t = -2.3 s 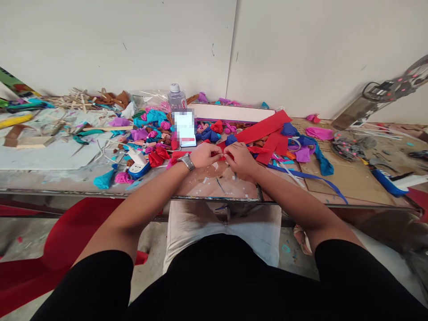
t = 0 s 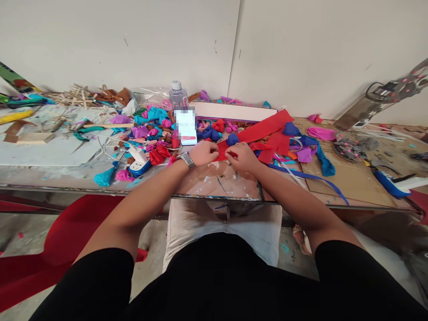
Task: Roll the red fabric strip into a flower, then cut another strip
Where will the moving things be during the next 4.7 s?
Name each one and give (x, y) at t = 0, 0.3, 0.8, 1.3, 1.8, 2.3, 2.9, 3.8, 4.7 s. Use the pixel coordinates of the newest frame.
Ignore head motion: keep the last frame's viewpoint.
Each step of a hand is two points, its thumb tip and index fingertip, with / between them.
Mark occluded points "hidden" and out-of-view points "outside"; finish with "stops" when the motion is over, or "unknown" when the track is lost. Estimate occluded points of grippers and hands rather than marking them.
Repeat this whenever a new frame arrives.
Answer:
left hand: (217, 154)/(216, 157) (221, 160)/(217, 164) (222, 161)/(218, 163) (223, 160)/(219, 162) (222, 160)/(221, 162) (222, 154)/(219, 160) (224, 156)/(219, 160) stops

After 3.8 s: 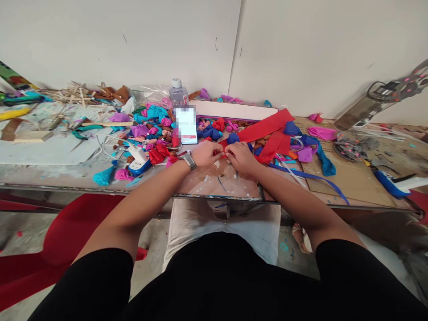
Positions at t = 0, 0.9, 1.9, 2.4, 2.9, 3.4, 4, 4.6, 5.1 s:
left hand: (224, 155)/(221, 157) (226, 155)/(222, 158) (223, 155)/(221, 157) (222, 154)/(219, 157) (220, 155)/(217, 159) (219, 153)/(218, 157) stops
right hand: (226, 153)/(226, 156) (227, 155)/(228, 157) (227, 153)/(228, 156) (228, 152)/(227, 155) (227, 152)/(227, 155) (228, 151)/(228, 154) (232, 147)/(231, 150) (229, 148)/(229, 152) (229, 150)/(229, 154)

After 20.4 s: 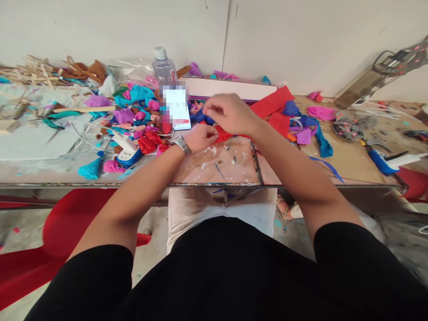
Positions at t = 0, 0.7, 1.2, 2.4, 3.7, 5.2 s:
red fabric strip: (223, 136) (220, 140) (220, 144) (220, 143) (219, 139) (219, 138)
right hand: (206, 107)/(204, 113) (223, 139)/(222, 141) (220, 141)/(223, 143) (222, 140)/(221, 141) stops

